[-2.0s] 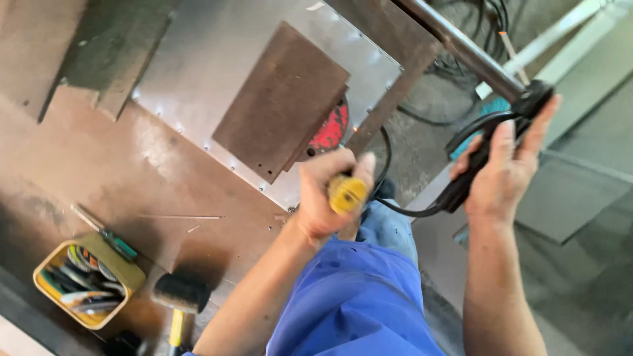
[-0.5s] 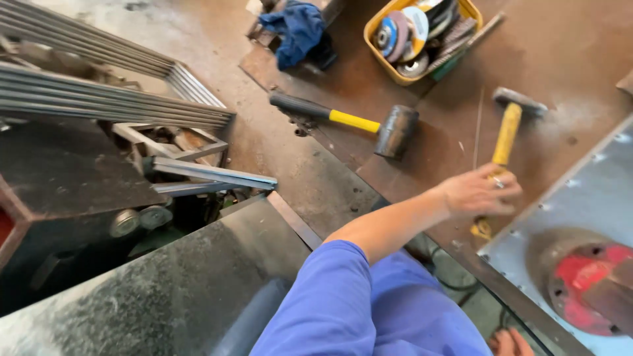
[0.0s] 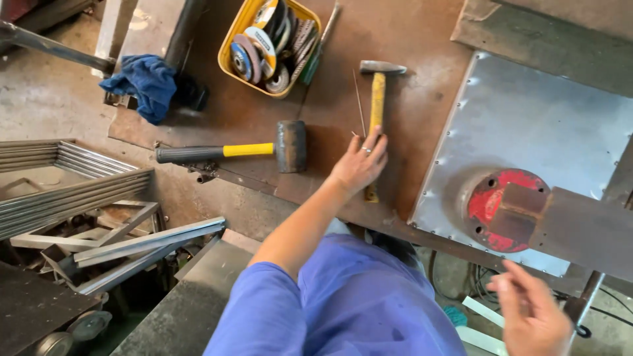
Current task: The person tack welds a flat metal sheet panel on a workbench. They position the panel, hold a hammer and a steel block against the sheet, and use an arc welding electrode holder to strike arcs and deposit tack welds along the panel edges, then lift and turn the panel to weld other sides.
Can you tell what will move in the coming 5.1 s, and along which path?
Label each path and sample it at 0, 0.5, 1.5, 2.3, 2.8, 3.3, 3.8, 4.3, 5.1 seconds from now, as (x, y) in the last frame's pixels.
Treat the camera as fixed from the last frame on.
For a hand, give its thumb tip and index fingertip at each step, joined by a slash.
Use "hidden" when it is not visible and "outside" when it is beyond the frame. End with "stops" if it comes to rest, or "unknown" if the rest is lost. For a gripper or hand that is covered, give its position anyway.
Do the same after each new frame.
yellow-handled steel hammer: (377, 117) (301, 118) (312, 82) stops
short rusty steel I-beam block: (574, 229) (574, 229) (479, 252) (534, 265) (454, 59) outside outside outside outside
red flanged pipe stub: (502, 210) (502, 210) (502, 210) (467, 171) outside outside outside outside outside
long rusty steel beam: (554, 35) (554, 35) (554, 35) (554, 35) (554, 35) (554, 35) (554, 35) outside outside
left hand: (377, 163)/(381, 153) (309, 169)/(310, 156) (409, 234)/(445, 203) (466, 195)/(503, 176) outside outside outside outside outside
right hand: (507, 283)/(512, 266) (531, 272)/(570, 206) (448, 288)/(531, 265) (507, 291)/(585, 290) (444, 101)/(496, 48) outside outside (620, 37)/(595, 36) outside

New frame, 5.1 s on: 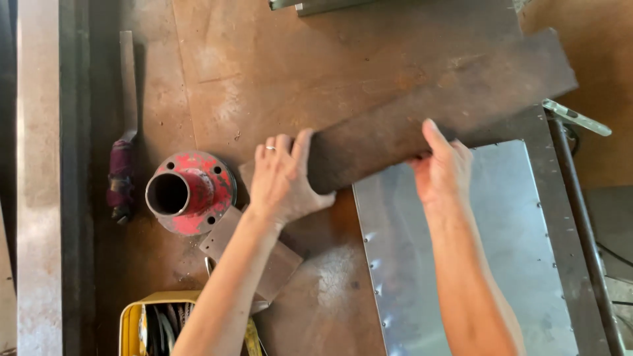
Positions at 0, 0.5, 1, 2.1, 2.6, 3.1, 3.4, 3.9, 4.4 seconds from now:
yellow-handled steel hammer: (252, 341) (252, 341) (252, 341) outside (265, 310) (443, 252) (499, 218) (527, 179) (530, 168)
long rusty steel beam: (415, 114) (338, 98) (278, 157) stops
silver sheet metal panel: (460, 272) (460, 272) (462, 259) (440, 243) stops
left hand: (331, 195)/(311, 129) (293, 174)/(270, 127) (381, 305)/(368, 296) outside (269, 310)/(256, 309) (442, 231)/(434, 233) (503, 191)/(487, 194) (526, 169)/(509, 164) (523, 165)/(505, 164)
right hand: (431, 121)/(431, 114) (397, 139)/(391, 140) (554, 290)/(559, 291) outside unknown

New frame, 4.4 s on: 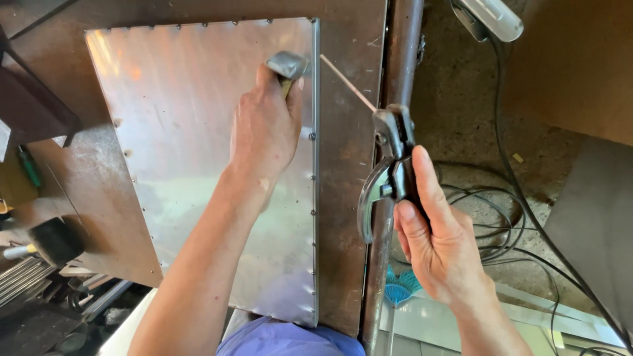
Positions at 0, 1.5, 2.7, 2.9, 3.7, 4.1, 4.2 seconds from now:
yellow-handled steel hammer: (284, 87) (279, 74) (275, 71) (276, 71) (282, 73) (285, 76) (286, 79)
black welding electrode holder: (398, 173) (382, 144) (386, 149) (386, 150) (499, 161) (480, 158) (481, 158)
left hand: (296, 81)/(279, 74) (297, 74)/(276, 83) stops
right hand: (400, 209)/(424, 151) (391, 184)/(408, 128) (396, 191)/(413, 137) (395, 192)/(411, 138) (484, 193)/(530, 145) (481, 182)/(516, 136) (482, 180)/(516, 133)

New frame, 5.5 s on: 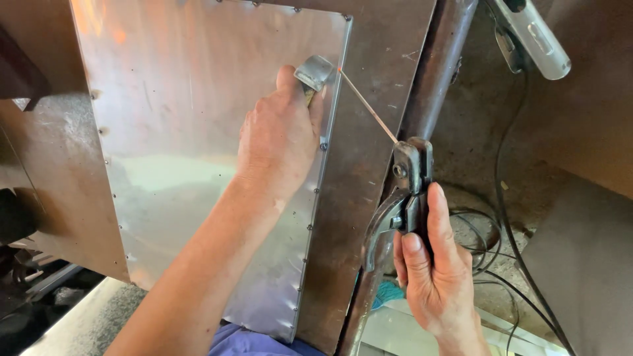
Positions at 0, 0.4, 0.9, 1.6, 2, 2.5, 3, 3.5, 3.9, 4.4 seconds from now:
yellow-handled steel hammer: (309, 92) (308, 93) (310, 89) (304, 111) (310, 114) (312, 117) (312, 119) (316, 117) (314, 120) (326, 100)
black welding electrode holder: (411, 202) (409, 202) (417, 203) (419, 217) (405, 214) (401, 212) (403, 214) (405, 213) (406, 218) (418, 223)
left hand: (320, 93)/(294, 91) (323, 90)/(299, 93) (325, 84)/(296, 93) (317, 110)/(294, 107) (316, 119)/(293, 119) (317, 121)/(294, 124) (317, 123)/(295, 126) (320, 133)/(317, 119) (319, 124)/(302, 116) (331, 103)/(308, 108)
right hand: (410, 241)/(438, 190) (408, 239)/(437, 187) (415, 243)/(445, 194) (417, 241)/(442, 193) (405, 240)/(429, 192) (402, 236)/(424, 189) (404, 237)/(425, 190) (406, 236)/(429, 189) (406, 243)/(431, 198) (416, 248)/(447, 201)

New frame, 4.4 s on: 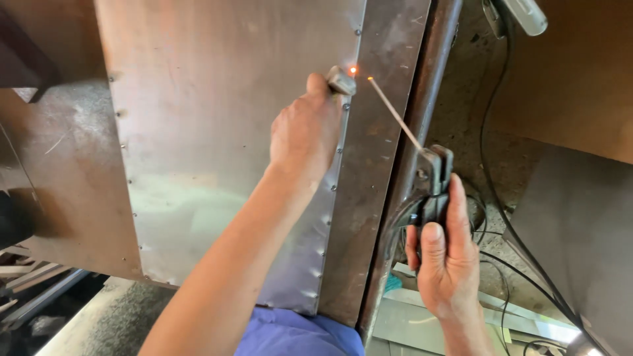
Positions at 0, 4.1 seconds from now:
black welding electrode holder: (431, 203) (76, 159)
right hand: (431, 225)/(456, 181) (83, 189)/(69, 150)

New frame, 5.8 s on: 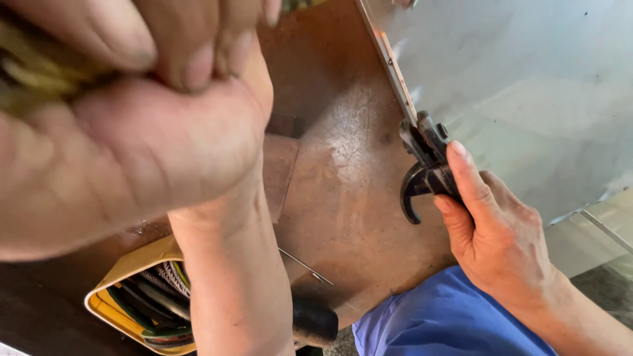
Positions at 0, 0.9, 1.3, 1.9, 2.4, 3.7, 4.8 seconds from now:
yellow-handled steel hammer: hidden (311, 38) (318, 23) outside outside (300, 233) (284, 294)
black welding electrode holder: (433, 170) (429, 177) (447, 173) (484, 178) outside hidden hidden
silver sheet metal panel: (524, 89) (524, 89) (524, 89) (524, 89) (524, 89) (524, 89) (527, 144)
right hand: (441, 198)/(455, 144) (437, 202)/(450, 154) (445, 199)/(472, 150) (480, 204)/(509, 158) outside (617, 98)/(618, 88) (555, 148)/(552, 137)

